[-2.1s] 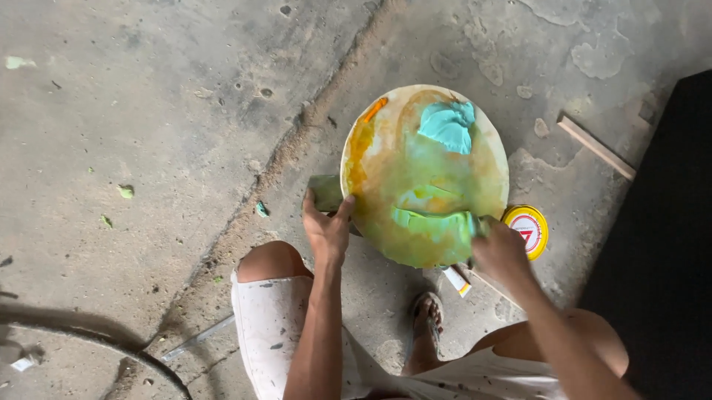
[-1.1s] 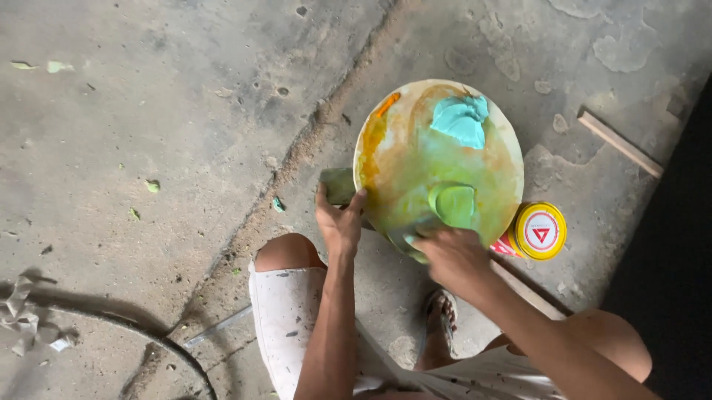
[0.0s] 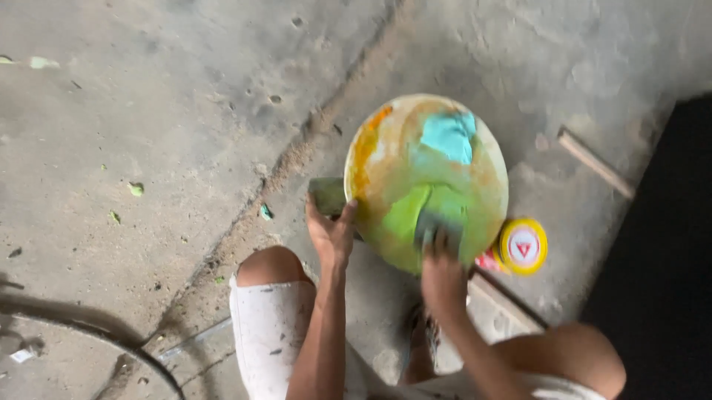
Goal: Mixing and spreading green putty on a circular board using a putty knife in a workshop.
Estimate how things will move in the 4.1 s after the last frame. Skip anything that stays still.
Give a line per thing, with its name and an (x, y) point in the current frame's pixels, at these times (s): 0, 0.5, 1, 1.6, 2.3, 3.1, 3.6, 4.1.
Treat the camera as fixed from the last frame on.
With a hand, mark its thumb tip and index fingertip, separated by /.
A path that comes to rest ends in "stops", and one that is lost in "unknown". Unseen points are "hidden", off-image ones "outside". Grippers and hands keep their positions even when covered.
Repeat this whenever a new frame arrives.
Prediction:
putty knife with green-stained handle: (438, 233) (540, 244) (524, 294) (455, 283) (495, 279) (452, 209) (479, 194) (443, 204)
flat rectangular metal scraper: (327, 196) (412, 230) (469, 252) (470, 229) (456, 246) (342, 190) (352, 194) (346, 190)
left hand: (352, 193)/(312, 179) (393, 236)/(364, 207) (459, 254)/(445, 242) (457, 230)/(442, 219) (450, 251)/(438, 229) (336, 194)/(312, 181) (342, 196)/(322, 183) (341, 196)/(321, 183)
right hand: (443, 250)/(434, 221) (546, 294)/(540, 265) (508, 290)/(522, 283) (465, 302)/(469, 286) (489, 318)/(501, 290) (457, 253)/(448, 217) (482, 217)/(474, 204) (449, 246)/(445, 211)

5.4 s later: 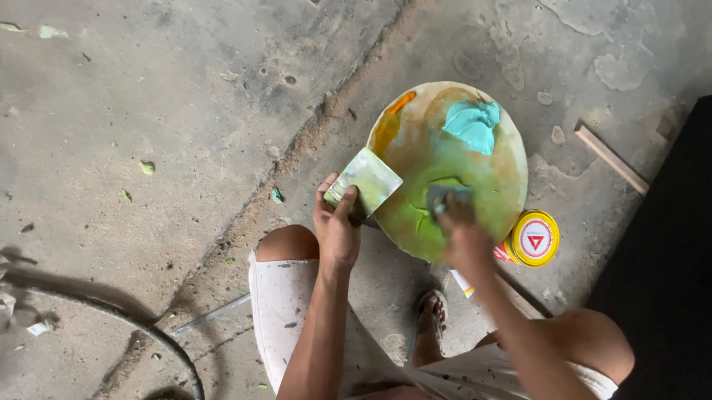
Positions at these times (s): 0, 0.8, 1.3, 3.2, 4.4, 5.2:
putty knife with green-stained handle: (448, 202) (528, 255) (596, 311) (586, 311) (420, 203) (616, 250)
flat rectangular metal scraper: (363, 186) (417, 213) (516, 254) (531, 244) (363, 188) (462, 192)
left hand: (356, 190)/(338, 178) (402, 217)/(394, 201) (514, 255)/(502, 239) (524, 237)/(488, 247) (341, 200)/(339, 192) (434, 191)/(433, 172)
right hand: (459, 240)/(450, 216) (524, 271)/(521, 261) (580, 332)/(591, 327) (572, 336)/(577, 335) (428, 223)/(423, 218) (615, 267)/(627, 253)

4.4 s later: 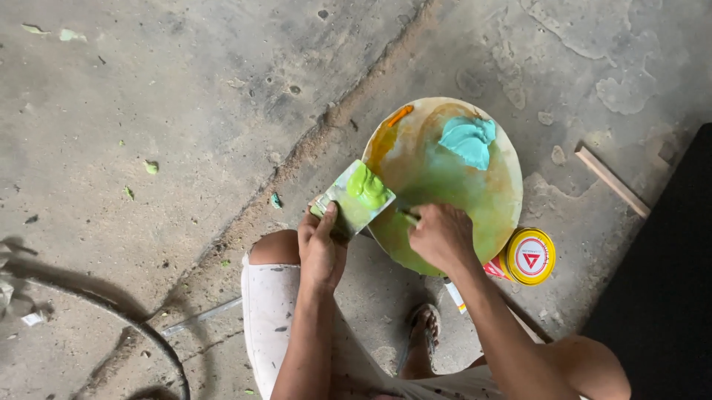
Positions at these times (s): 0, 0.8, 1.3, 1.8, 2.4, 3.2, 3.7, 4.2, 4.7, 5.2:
putty knife with green-stained handle: (411, 216) (599, 270) (554, 261) (565, 264) (506, 288) (430, 240) (565, 276) (502, 307) (510, 189) (479, 204)
flat rectangular metal scraper: (354, 199) (448, 207) (415, 217) (475, 231) (473, 237) (339, 180) (445, 231) (473, 242) (335, 194) (332, 192)
left hand: (331, 209)/(330, 202) (420, 204)/(421, 185) (394, 217)/(397, 204) (448, 227)/(453, 217) (452, 222)/(432, 246) (310, 186)/(314, 185) (417, 228)/(422, 217) (453, 231)/(455, 235) (311, 193)/(319, 189) (305, 195)/(312, 195)
right hand: (417, 236)/(413, 231) (598, 288)/(610, 274) (555, 276)/(556, 281) (556, 284)/(576, 283) (503, 299)/(505, 295) (447, 257)/(426, 235) (570, 309)/(569, 295) (501, 313)/(515, 304) (514, 198)/(506, 186) (474, 200)/(484, 196)

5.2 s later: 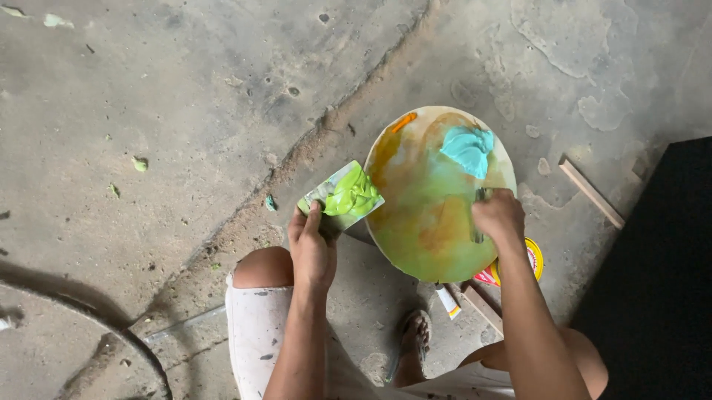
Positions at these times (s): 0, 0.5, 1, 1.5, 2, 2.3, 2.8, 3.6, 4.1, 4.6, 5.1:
putty knife with green-stained handle: (479, 213) (394, 239) (439, 295) (586, 308) (553, 329) (495, 297) (452, 282) (487, 280) hidden hidden hidden
flat rectangular metal scraper: (342, 199) (334, 195) (327, 198) (466, 261) (491, 268) (469, 249) (369, 209) (426, 245) hidden hidden hidden
left hand: (314, 201)/(322, 201) (307, 202)/(310, 194) (300, 204)/(304, 198) (438, 260)/(445, 256) (469, 257)/(473, 264) (444, 235)/(447, 228) (345, 207)/(351, 209) (403, 248)/(403, 241) unknown
right hand: (476, 209)/(484, 205) (405, 250)/(391, 236) (452, 311)/(432, 302) (576, 318)/(586, 324) (542, 338)/(551, 338) (493, 304)/(494, 282) (471, 301)/(452, 279) (514, 295)/(483, 276) unknown

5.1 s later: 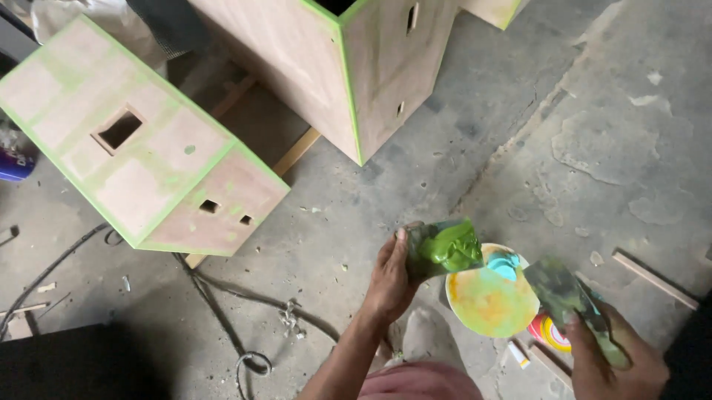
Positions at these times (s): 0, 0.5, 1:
putty knife with green-stained handle: (570, 306) (559, 132) outside
flat rectangular metal scraper: (443, 248) (443, 99) outside
left hand: (401, 228)/(429, 224) (407, 82)/(431, 89) outside
right hand: (579, 314)/(591, 301) (565, 135)/(574, 118) outside

